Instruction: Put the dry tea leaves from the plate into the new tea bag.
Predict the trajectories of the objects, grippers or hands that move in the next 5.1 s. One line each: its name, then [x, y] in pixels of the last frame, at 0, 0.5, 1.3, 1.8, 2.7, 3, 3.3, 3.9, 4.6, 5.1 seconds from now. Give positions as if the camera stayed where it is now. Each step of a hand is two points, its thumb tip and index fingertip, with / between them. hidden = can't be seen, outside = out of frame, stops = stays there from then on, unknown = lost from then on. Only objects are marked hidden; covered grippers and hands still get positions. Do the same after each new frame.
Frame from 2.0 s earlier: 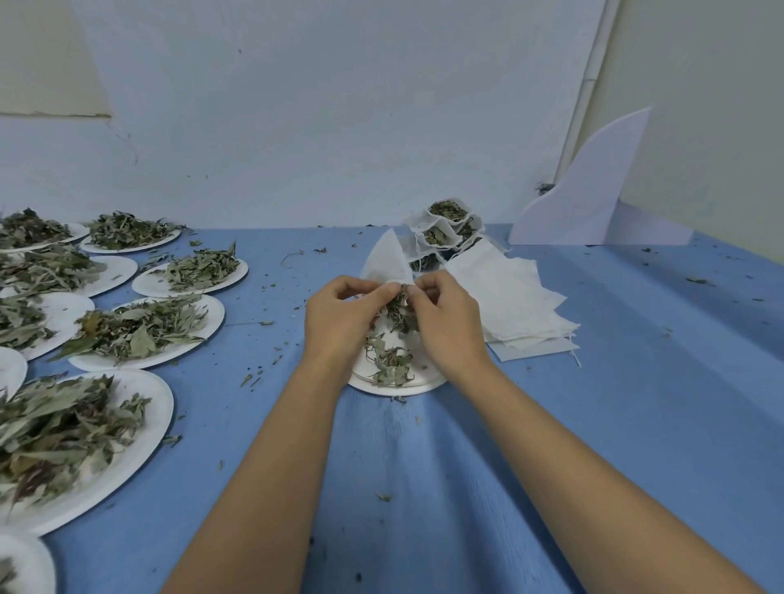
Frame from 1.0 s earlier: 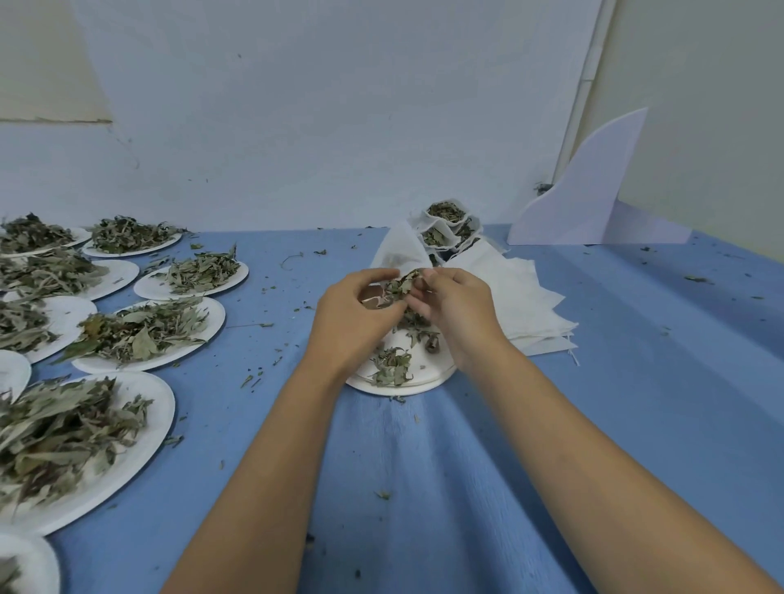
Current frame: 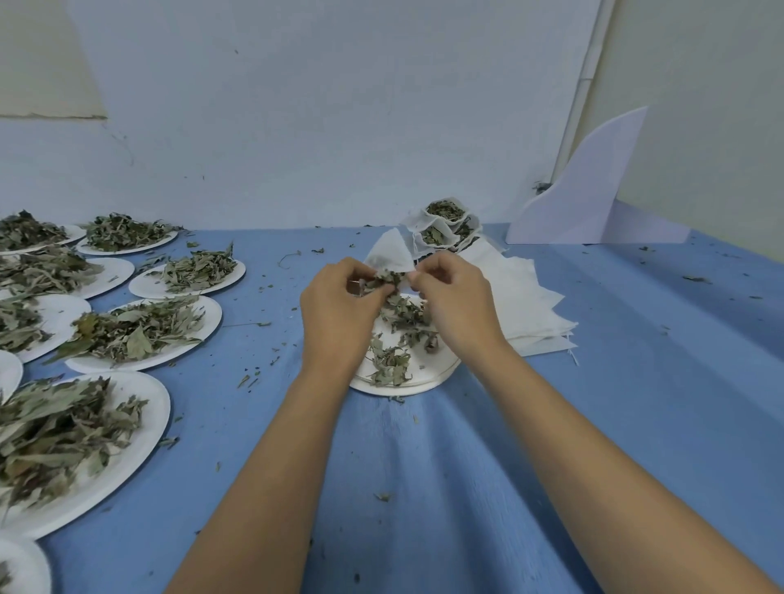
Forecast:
white drawstring tea bag with leaves: [387, 256] [371, 275] [365, 278] [363, 269] [318, 265] [310, 263] [295, 260] stops
bunch of dry tea leaves: [399, 337] [399, 337] [399, 337] [399, 337] [376, 323] [363, 316] [359, 334] [373, 334] [362, 331] [366, 328]
left hand: [392, 282]/[379, 281] [353, 301]/[355, 283] [353, 289]/[349, 283] [346, 267]/[344, 263] [293, 261]/[292, 263] [286, 262]/[284, 265] [273, 260]/[268, 264] [272, 264]/[269, 267] stops
right hand: [411, 275]/[411, 278] [383, 301]/[389, 309] [380, 294]/[385, 304] [388, 283]/[399, 255] [364, 353]/[382, 280] [356, 323]/[370, 269] [318, 296]/[331, 281] [341, 271]/[327, 278] [333, 284]/[351, 291] [335, 272]/[342, 282]

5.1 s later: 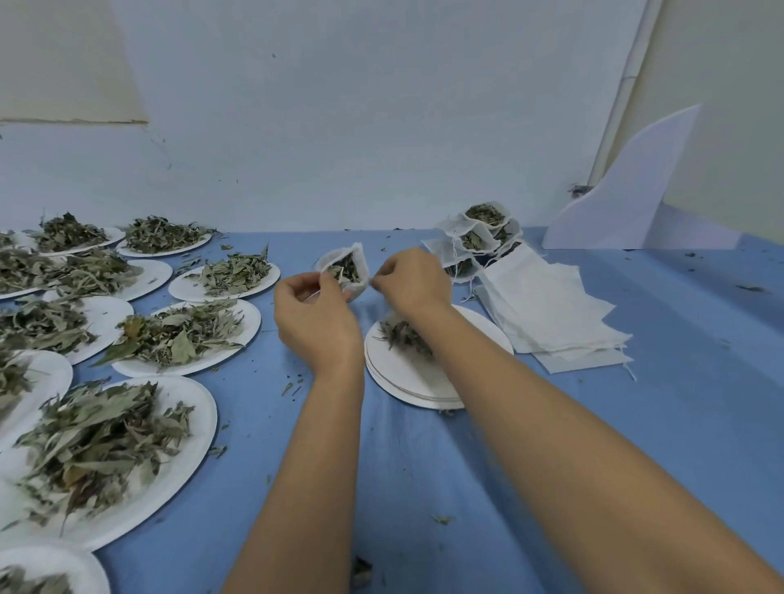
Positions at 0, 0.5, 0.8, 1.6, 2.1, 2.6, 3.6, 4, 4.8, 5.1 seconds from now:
white drawstring tea bag with leaves: [345, 268] [355, 274] [363, 278] [382, 283] [386, 283] [386, 282] [384, 294] [381, 294] [397, 287] [412, 282]
bunch of dry tea leaves: [405, 336] [418, 330] [409, 331] [418, 330] [436, 337] [424, 345] [425, 338] [411, 330] [435, 316] [435, 318]
left hand: [321, 270]/[320, 274] [331, 276]/[329, 278] [338, 279]/[337, 279] [354, 284]/[354, 279] [361, 282]/[361, 280] [362, 282]/[361, 282] [383, 299]/[386, 298] [379, 304]/[383, 303] [377, 287]/[376, 290] [396, 286]/[396, 287]
right hand: [375, 278]/[381, 288] [387, 337]/[385, 288] [386, 343]/[391, 336] [403, 317]/[422, 322] [417, 329]/[420, 295] [425, 336]/[414, 319] [422, 362]/[411, 310] [416, 347]/[417, 324] [441, 314]/[431, 304] [435, 309]/[433, 299]

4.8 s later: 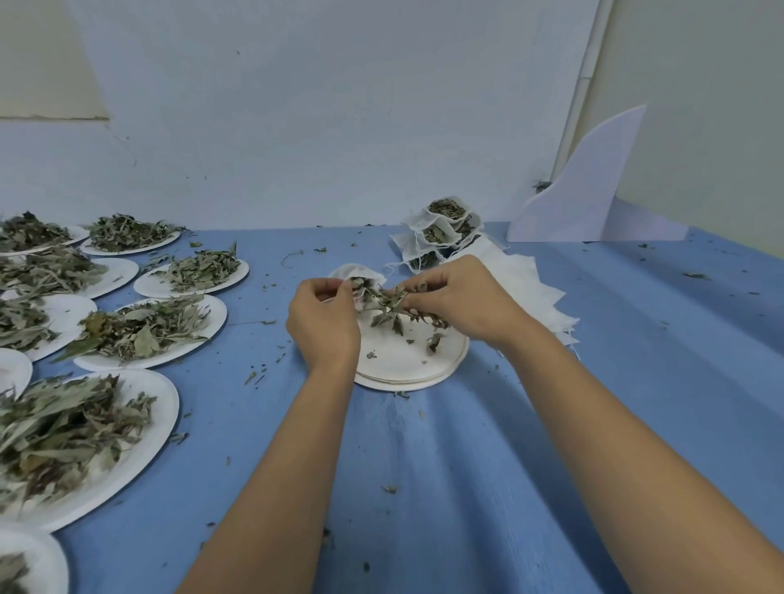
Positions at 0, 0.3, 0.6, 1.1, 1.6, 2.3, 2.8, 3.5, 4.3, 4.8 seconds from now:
white drawstring tea bag with leaves: [358, 278] [371, 273] [335, 283] [334, 284] [335, 282] [328, 280] [377, 279] [367, 287] [366, 289] [366, 272]
bunch of dry tea leaves: [394, 305] [395, 307] [407, 306] [413, 311] [412, 306] [385, 292] [392, 305] [378, 304] [373, 300] [386, 307]
left hand: [338, 278]/[337, 281] [355, 277]/[354, 278] [385, 286]/[389, 278] [413, 300]/[397, 284] [429, 330]/[402, 281] [382, 300]/[371, 281] [401, 300]/[379, 288] [350, 301]/[351, 284] [352, 295]/[352, 287] [389, 271]/[361, 289]
right hand: [397, 302]/[388, 292] [393, 297]/[388, 288] [409, 292]/[401, 291] [411, 296]/[399, 299] [418, 280]/[406, 292] [404, 280]/[382, 284] [406, 289]/[397, 278] [399, 296]/[382, 293] [393, 293]/[381, 289] [403, 289]/[391, 286]

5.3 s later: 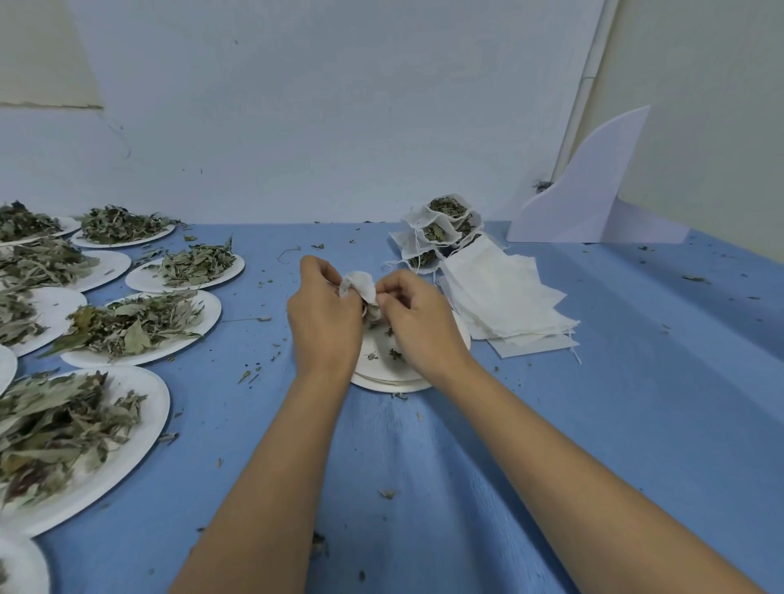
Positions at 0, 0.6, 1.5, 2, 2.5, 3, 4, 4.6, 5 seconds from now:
white drawstring tea bag with leaves: [360, 289] [374, 280] [377, 270] [408, 275] [371, 264] [371, 256] [380, 269] [343, 256] [326, 257]
bunch of dry tea leaves: [371, 314] [376, 291] [382, 279] [380, 273] [378, 267] [376, 260] [383, 270] [343, 258] [315, 253]
left hand: [339, 281]/[332, 275] [360, 269]/[349, 281] [361, 280]/[358, 283] [397, 293]/[386, 303] [357, 273]/[357, 290] [358, 266]/[367, 293] [383, 308]/[375, 303] [335, 267]/[361, 289] [322, 270]/[339, 280]
right hand: [382, 295]/[371, 294] [389, 280]/[391, 278] [401, 282]/[399, 259] [416, 280]/[427, 282] [405, 268]/[407, 270] [393, 272]/[387, 273] [412, 271]/[406, 271] [385, 280]/[379, 283] [365, 324]/[359, 326]

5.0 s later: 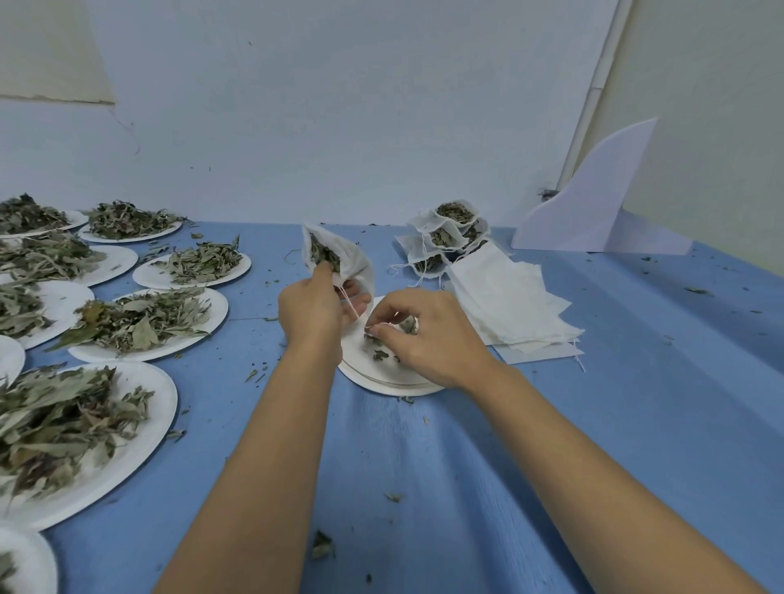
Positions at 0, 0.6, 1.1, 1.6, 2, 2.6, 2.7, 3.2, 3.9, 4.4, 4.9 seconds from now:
white drawstring tea bag with leaves: [336, 260] [399, 276] [410, 287] [382, 276] [370, 281] [352, 291] [352, 291] [359, 290] [376, 295] [358, 305] [383, 284]
bunch of dry tea leaves: [325, 255] [400, 291] [411, 291] [379, 277] [369, 280] [356, 286] [357, 286] [366, 289] hidden hidden [390, 279]
left hand: [331, 272]/[348, 282] [384, 264]/[371, 285] [389, 285]/[393, 274] [357, 262]/[363, 271] [347, 269]/[348, 272] [335, 281]/[337, 285] [336, 281]/[337, 285] [347, 279]/[348, 285] [437, 308]/[436, 304] [414, 296]/[409, 303] [387, 279]/[380, 291]
right hand: [373, 327]/[367, 329] [402, 272]/[407, 249] [423, 282]/[427, 276] [405, 283]/[401, 248] [412, 356]/[408, 319] [382, 345]/[362, 327] [385, 341]/[367, 329] [396, 317]/[379, 314] [430, 293]/[435, 279] [409, 280]/[398, 292] [418, 269]/[406, 260]

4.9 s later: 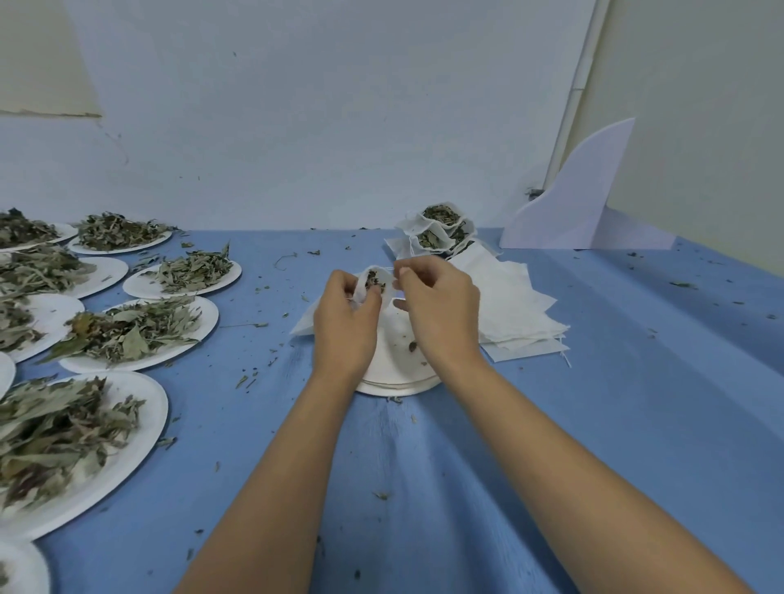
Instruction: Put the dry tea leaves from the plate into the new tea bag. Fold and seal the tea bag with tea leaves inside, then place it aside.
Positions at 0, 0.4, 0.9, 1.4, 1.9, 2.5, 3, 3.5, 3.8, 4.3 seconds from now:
white drawstring tea bag with leaves: [368, 287] [365, 297] [362, 278] [374, 281] [382, 273] [366, 227] [378, 238] stops
bunch of dry tea leaves: [374, 282] [367, 298] [360, 277] [375, 281] [387, 277] [364, 229] [374, 242] [383, 255] [388, 262] [388, 262]
empty white tea bag: [499, 291] [499, 291] [499, 291] [499, 291] [499, 291] [499, 291] [499, 291] [470, 261] [465, 273] [391, 283]
left hand: [374, 282]/[366, 294] [342, 292]/[342, 299] [350, 279]/[341, 282] [363, 288]/[361, 282] [377, 280]/[376, 278] [335, 236]/[341, 226] [353, 275]/[369, 267] [375, 263]/[399, 252] [376, 283]/[399, 273] [370, 260]/[375, 279]
right hand: [403, 271]/[391, 263] [385, 291]/[387, 293] [413, 353]/[398, 354] [395, 276]/[388, 268] [411, 271]/[389, 261] [390, 235]/[372, 220] [382, 260]/[383, 263] [444, 282]/[473, 269] [478, 282]/[475, 298] [410, 297]/[384, 274]

